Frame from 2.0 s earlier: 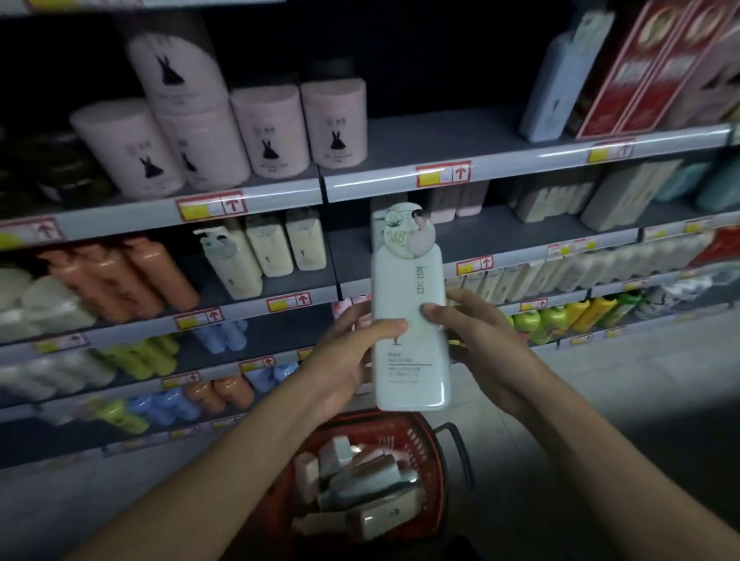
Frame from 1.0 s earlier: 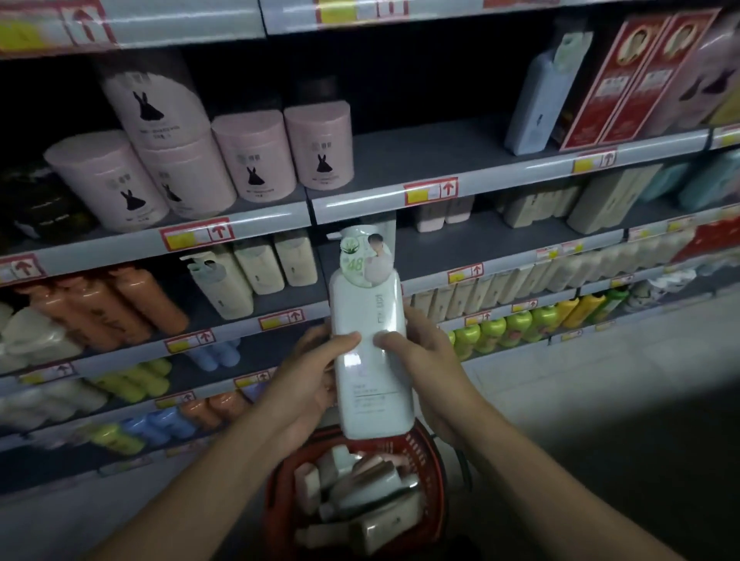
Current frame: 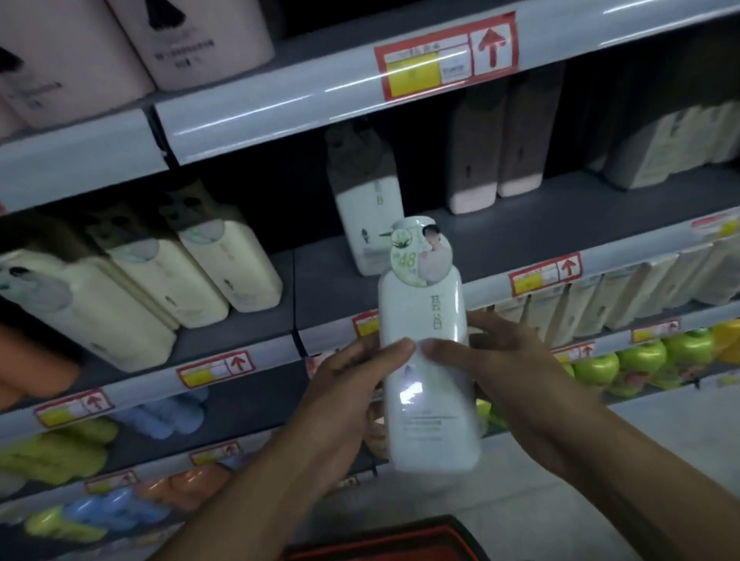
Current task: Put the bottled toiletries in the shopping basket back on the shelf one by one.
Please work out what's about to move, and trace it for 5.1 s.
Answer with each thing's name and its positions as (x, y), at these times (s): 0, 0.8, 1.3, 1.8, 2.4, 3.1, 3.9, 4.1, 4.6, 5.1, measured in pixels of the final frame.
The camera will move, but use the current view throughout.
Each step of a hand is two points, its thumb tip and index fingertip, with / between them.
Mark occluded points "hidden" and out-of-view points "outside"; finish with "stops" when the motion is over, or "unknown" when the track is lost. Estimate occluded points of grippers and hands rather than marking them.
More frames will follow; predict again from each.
pale blue pump bottle: (427, 361) (464, 199) (445, 194) (441, 188) stops
pale blue pump bottle: outside outside outside outside outside outside outside outside outside (390, 525)
left hand: (410, 349)/(416, 343) (424, 230)/(399, 200) (406, 220)/(389, 198) (409, 233)/(395, 218) (392, 244)/(380, 230) outside/(316, 552) outside outside outside/(368, 556) (372, 522)/(354, 446)
right hand: (429, 346)/(433, 323) (473, 205)/(475, 173) (454, 196)/(449, 177) (442, 198)/(439, 174) (450, 219)/(476, 191) outside outside outside outside outside/(398, 499)

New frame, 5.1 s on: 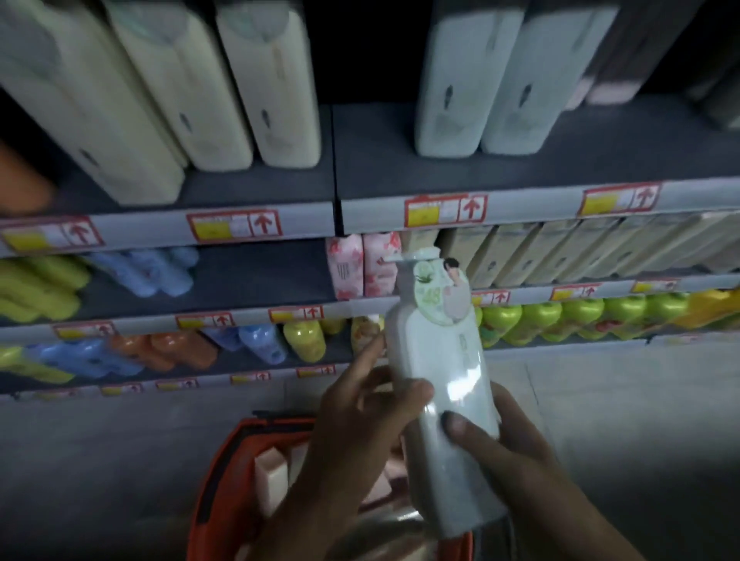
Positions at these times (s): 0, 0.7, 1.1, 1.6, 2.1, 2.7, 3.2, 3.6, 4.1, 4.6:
pale blue pump bottle: (541, 72) (541, 72) (541, 72) (541, 72) (541, 72) (548, 58) (547, 50) (541, 62) stops
pale blue pump bottle: (445, 405) (445, 260) (406, 110) (389, 56) (380, 50) (379, 51) (375, 49) (377, 50) (380, 46) (384, 64)
pale blue pump bottle: (462, 72) (462, 72) (462, 72) (462, 72) (462, 72) (462, 72) (462, 72) (468, 52) (469, 49) (465, 67)
left hand: (431, 399)/(402, 330) (428, 262)/(401, 184) (392, 99)/(371, 42) (376, 71)/(342, 28) (372, 62)/(350, 34) (381, 129)/(351, 102) (375, 126)/(349, 98) (381, 139)/(356, 123) (367, 134)/(364, 134) (360, 162)/(331, 143)
right hand: (444, 448)/(444, 384) (430, 293)/(444, 243) (402, 135)/(407, 112) (522, 112)/(512, 110) (547, 84)/(625, 50) (531, 133)/(543, 103) (525, 127)/(537, 102) (460, 131)/(487, 130) (464, 115)/(475, 138) (517, 173)/(519, 183)

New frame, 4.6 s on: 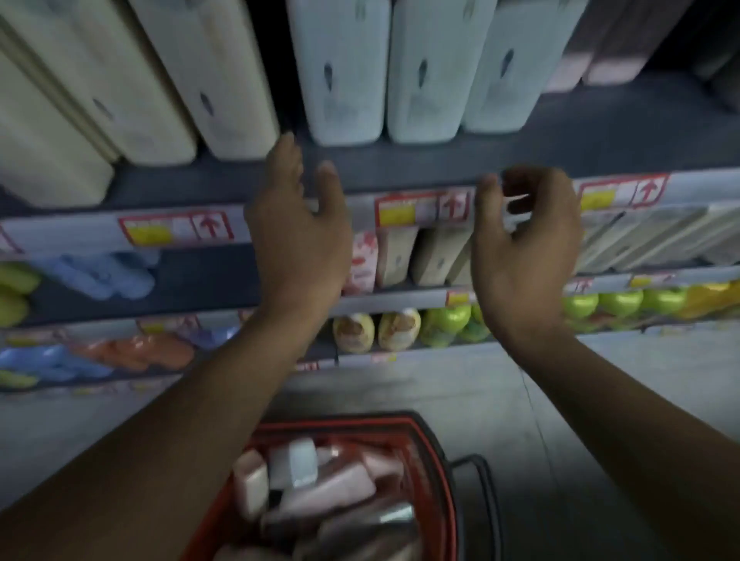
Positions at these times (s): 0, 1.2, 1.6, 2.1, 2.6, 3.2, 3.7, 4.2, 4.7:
tall square cream pump bottle: hidden outside (408, 534) (314, 482) (300, 441) (227, 443) (221, 376) (242, 355) (215, 331)
left hand: (314, 162)/(282, 138) (304, 552)/(317, 543) (383, 501)/(405, 523) (310, 517)/(337, 461) (316, 513)/(324, 446) (256, 535)/(261, 414) (233, 506)/(227, 356) (222, 441)/(254, 346) (229, 420)/(205, 311)
right hand: (499, 174)/(504, 184) outside/(376, 555) outside/(435, 536) outside/(366, 543) outside/(313, 463) (65, 486)/(241, 333) (193, 343)/(204, 290) (224, 295)/(227, 296) (191, 293)/(196, 266)

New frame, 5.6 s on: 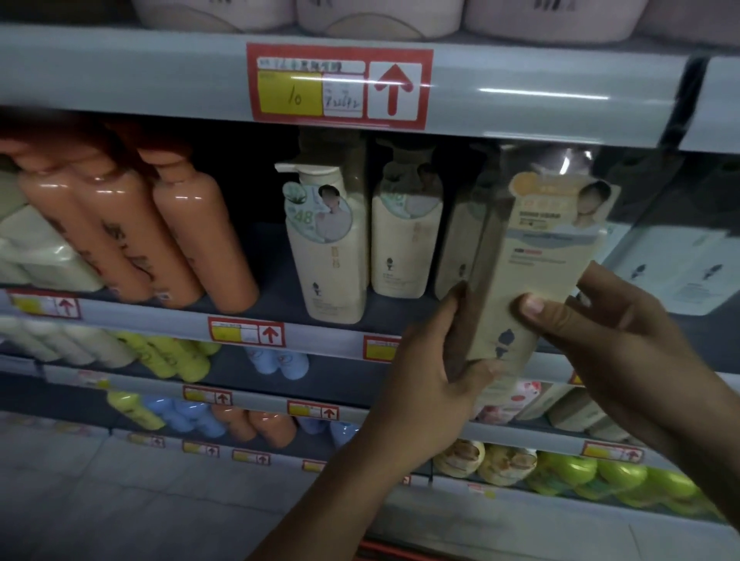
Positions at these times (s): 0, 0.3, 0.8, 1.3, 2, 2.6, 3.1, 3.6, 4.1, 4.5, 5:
tall square cream pump bottle: (526, 278) (506, 310) (452, 296) (464, 325) (465, 349) (475, 363) (480, 381) (489, 369) (492, 404) (505, 377) (377, 334)
cream pump bottle with green tag: (327, 245) (327, 245) (329, 241) (277, 234) (276, 221) (275, 225) (277, 224) (276, 223) (272, 219) (264, 211) (264, 211)
left hand: (499, 361)/(473, 285) (362, 283)/(284, 256) (371, 276)/(311, 244) (314, 258)/(258, 231) (311, 256)/(230, 230) (315, 310)/(302, 274) (324, 319)/(310, 285) (323, 317)/(314, 280) (311, 295)/(288, 271) (429, 401)/(409, 325) (408, 406)/(391, 343)
right hand: (533, 307)/(517, 262) (520, 332)/(507, 281) (454, 318)/(450, 270) (469, 343)/(467, 294) (455, 371)/(474, 313) (471, 397)/(483, 328) (486, 422)/(493, 344) (488, 404)/(493, 342) (497, 452)/(500, 368) (515, 428)/(510, 344) (376, 376)/(375, 305)

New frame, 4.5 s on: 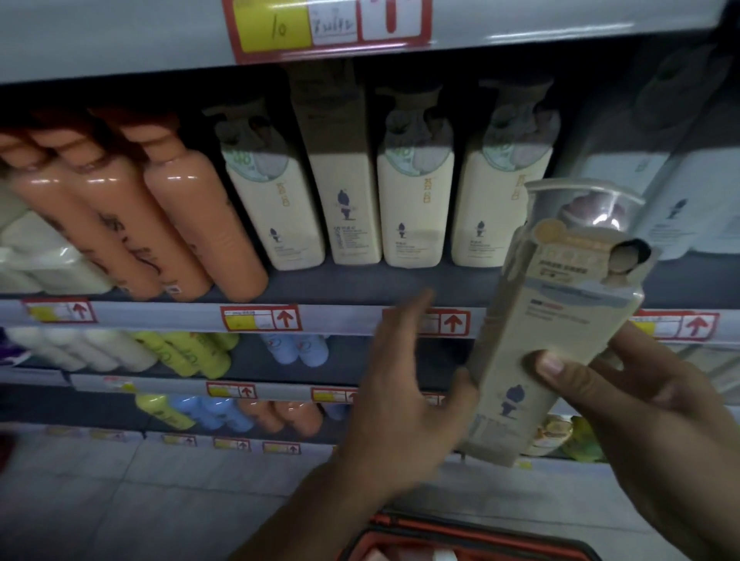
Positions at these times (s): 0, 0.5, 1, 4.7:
tall square cream pump bottle: (546, 330) (398, 298) (294, 310) (328, 191)
tall square cream pump bottle: (340, 171) (340, 171) (340, 171) (528, 522)
left hand: (461, 366)/(430, 290) (439, 374)/(414, 309) (339, 357)/(309, 325) (389, 230)/(331, 203)
right hand: (567, 379)/(545, 297) (402, 339)/(393, 265) (332, 183)/(349, 127) (467, 514)/(509, 439)

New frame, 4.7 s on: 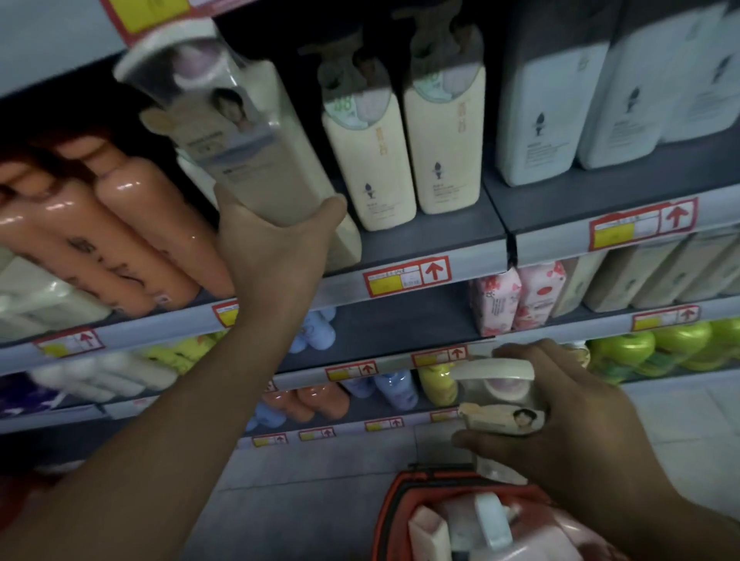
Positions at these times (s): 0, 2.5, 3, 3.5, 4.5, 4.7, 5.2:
tall square cream pump bottle: (268, 162) (465, 554) (493, 547) (466, 534) outside outside hidden
tall square cream pump bottle: (501, 419) outside outside stops
left hand: (338, 186)/(277, 175) outside/(468, 548) outside/(488, 538) outside/(446, 538) outside/(551, 555) outside/(578, 553) outside/(684, 532)
right hand: (463, 435)/(498, 362) (581, 531)/(604, 556) (583, 545)/(592, 513) outside (548, 541)/(544, 511) (616, 470)/(563, 484) (701, 492)/(646, 455)

